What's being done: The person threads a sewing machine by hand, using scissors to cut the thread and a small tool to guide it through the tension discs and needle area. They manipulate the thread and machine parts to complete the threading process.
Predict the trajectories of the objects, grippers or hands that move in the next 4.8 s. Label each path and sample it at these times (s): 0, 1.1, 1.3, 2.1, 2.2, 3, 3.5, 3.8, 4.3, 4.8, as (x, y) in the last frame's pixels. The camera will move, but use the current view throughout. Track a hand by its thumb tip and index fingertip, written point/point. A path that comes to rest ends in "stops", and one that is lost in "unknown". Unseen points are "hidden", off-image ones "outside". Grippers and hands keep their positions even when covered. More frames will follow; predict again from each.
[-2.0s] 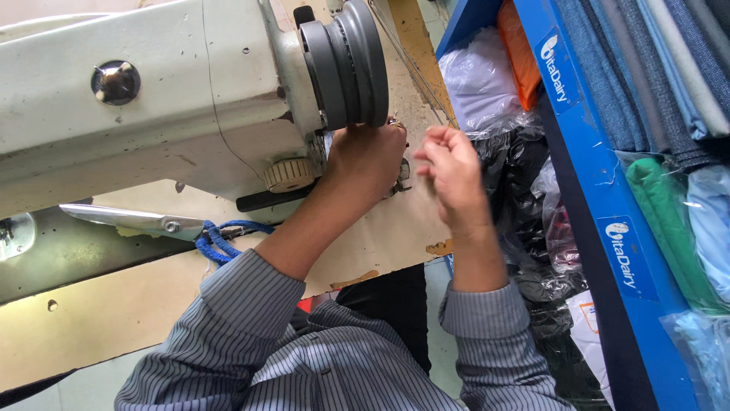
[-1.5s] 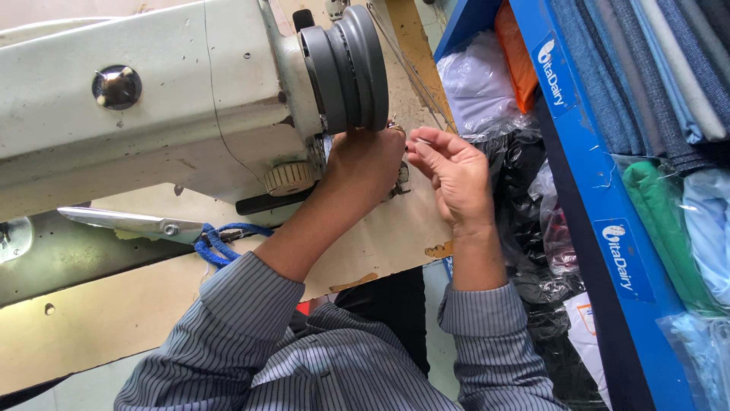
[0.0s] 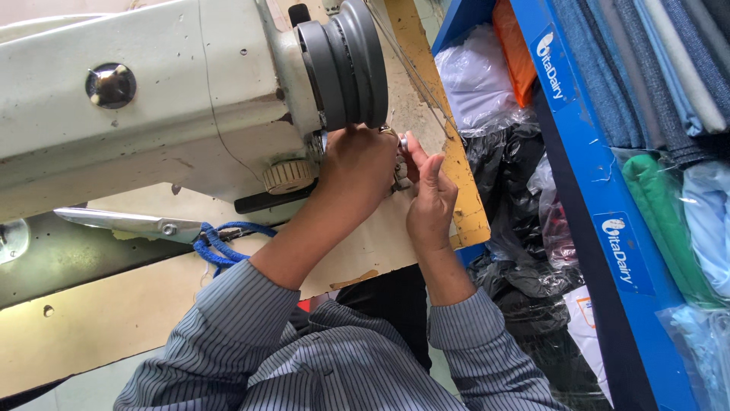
thin dark sewing thread: (212, 108) (212, 108) (212, 108) (212, 108) (212, 108) (220, 106) outside outside (333, 22) (335, 17)
left hand: (382, 151)/(379, 161) (376, 161)/(378, 161) (392, 182)/(399, 162) (374, 215)/(379, 207) (371, 222)/(375, 215) (173, 195)/(172, 220) outside outside (325, 12)/outside (328, 1)/outside
right hand: (442, 164)/(410, 142) (413, 172)/(413, 142) (392, 210)/(425, 145) (392, 126)/(399, 117) (393, 126)/(400, 117) (259, 179)/(265, 186) (458, 3)/(475, 31) (380, 20)/(378, 22) (352, 50)/(341, 45) (350, 48)/(343, 42)

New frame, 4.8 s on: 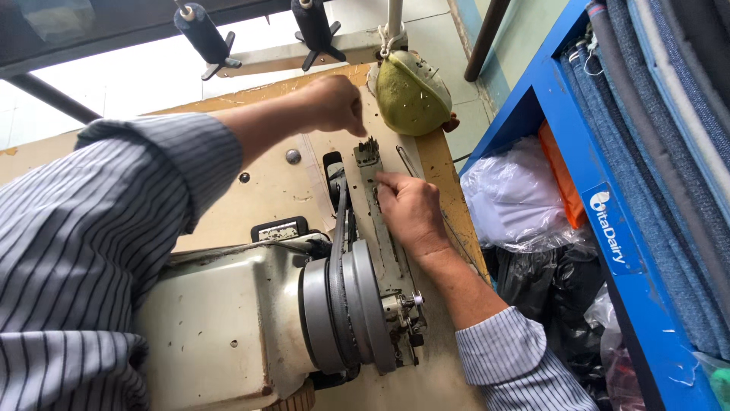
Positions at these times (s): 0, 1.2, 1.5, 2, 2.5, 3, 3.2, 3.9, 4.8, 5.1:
thin dark sewing thread: (371, 158) (427, 282) (432, 303) (433, 303) (433, 294) (427, 273) (435, 305) (427, 284) (433, 293) (434, 305)
right hand: (383, 191)/(377, 180) (438, 296)/(431, 288) (440, 317)/(432, 311) (439, 309)/(432, 310) (439, 304)/(434, 310) (433, 279)/(429, 287) (442, 309)/(439, 319) (428, 288)/(425, 294) (434, 300)/(431, 301) (440, 316)/(440, 318)

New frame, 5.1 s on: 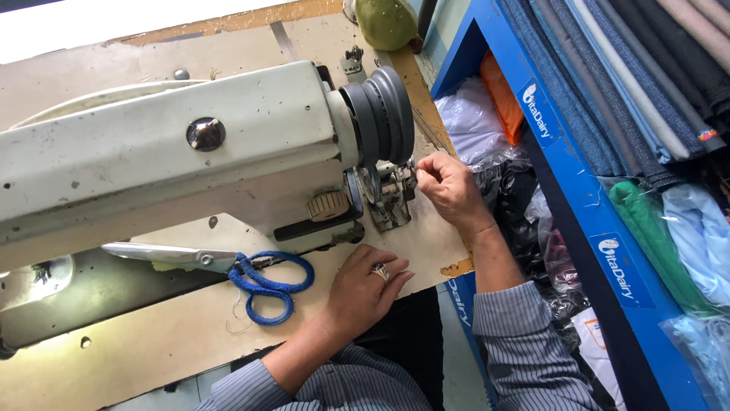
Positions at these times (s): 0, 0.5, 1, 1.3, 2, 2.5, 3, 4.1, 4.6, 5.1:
thin dark sewing thread: (416, 170) (438, 127) (420, 155) (416, 171) (426, 152) (415, 135) (418, 159) hidden hidden hidden
left hand: (412, 277)/(407, 268) (410, 274)/(407, 264) (410, 275)/(408, 265) (407, 274)/(406, 265) (406, 273)/(406, 265) (406, 273)/(405, 264) (405, 273)/(403, 265) (305, 275)/(304, 263) (324, 259)/(324, 252) (329, 260)/(327, 255)
right hand: (421, 177)/(421, 182) (451, 119)/(444, 126) (433, 168)/(418, 148) (420, 181)/(416, 179) (432, 144)/(430, 154) (414, 140)/(412, 144) (425, 162)/(422, 169) (409, 305)/(403, 304) (370, 288)/(380, 260) (401, 355)/(398, 352)

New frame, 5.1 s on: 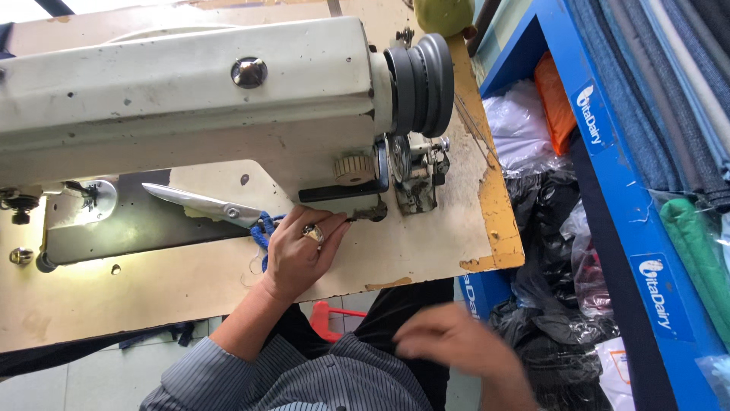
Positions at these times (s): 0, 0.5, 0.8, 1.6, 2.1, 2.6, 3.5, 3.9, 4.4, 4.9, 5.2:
left hand: (344, 228)/(343, 223) (340, 225)/(340, 217) (341, 225)/(339, 223) (341, 225)/(340, 222) (345, 227)/(342, 225) (345, 230)/(344, 225) (433, 213)/(445, 198) (434, 230)/(443, 218) (434, 231)/(436, 222) (432, 230)/(431, 228) (427, 232)/(426, 230)
right hand: (402, 340)/(400, 338) (433, 198)/(436, 198) (435, 197)/(434, 196) (434, 200)/(434, 197) (435, 199)/(435, 196) (437, 200)/(437, 198) (444, 199)/(447, 179) stops

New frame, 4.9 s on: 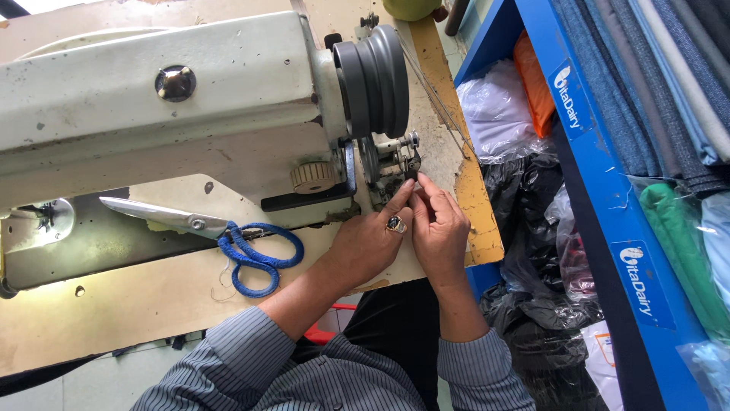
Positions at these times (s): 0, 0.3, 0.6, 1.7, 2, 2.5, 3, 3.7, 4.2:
left hand: (405, 229)/(404, 226) (401, 231)/(401, 228) (401, 230)/(402, 227) (403, 224)/(416, 206) (399, 230)/(407, 222) (393, 228)/(400, 224) (393, 227)/(400, 222) (394, 226)/(403, 220) (398, 220)/(404, 218)
right hand: (414, 197)/(418, 178) (413, 198)/(418, 179) (414, 198)/(418, 179) (418, 198)/(418, 180) (418, 198)/(417, 180) (437, 181)/(431, 164) (430, 161)/(409, 140) (446, 227)/(451, 226) (515, 183)/(520, 167)

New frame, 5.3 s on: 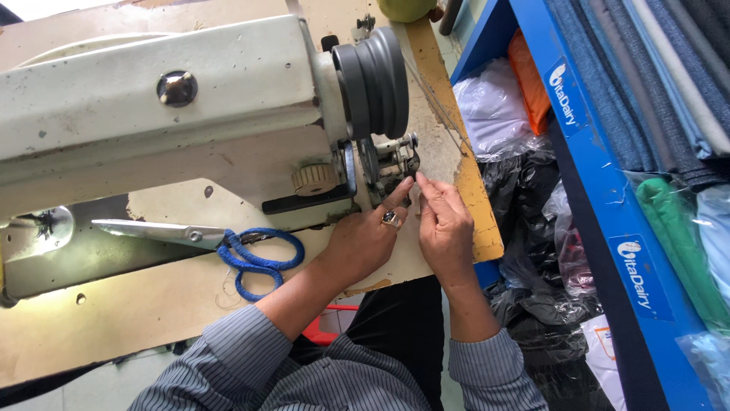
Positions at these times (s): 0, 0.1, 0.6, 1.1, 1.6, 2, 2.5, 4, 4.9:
right hand: (424, 199)/(416, 177) (423, 200)/(416, 178) (419, 201)/(415, 179) (410, 206)/(415, 182) stops

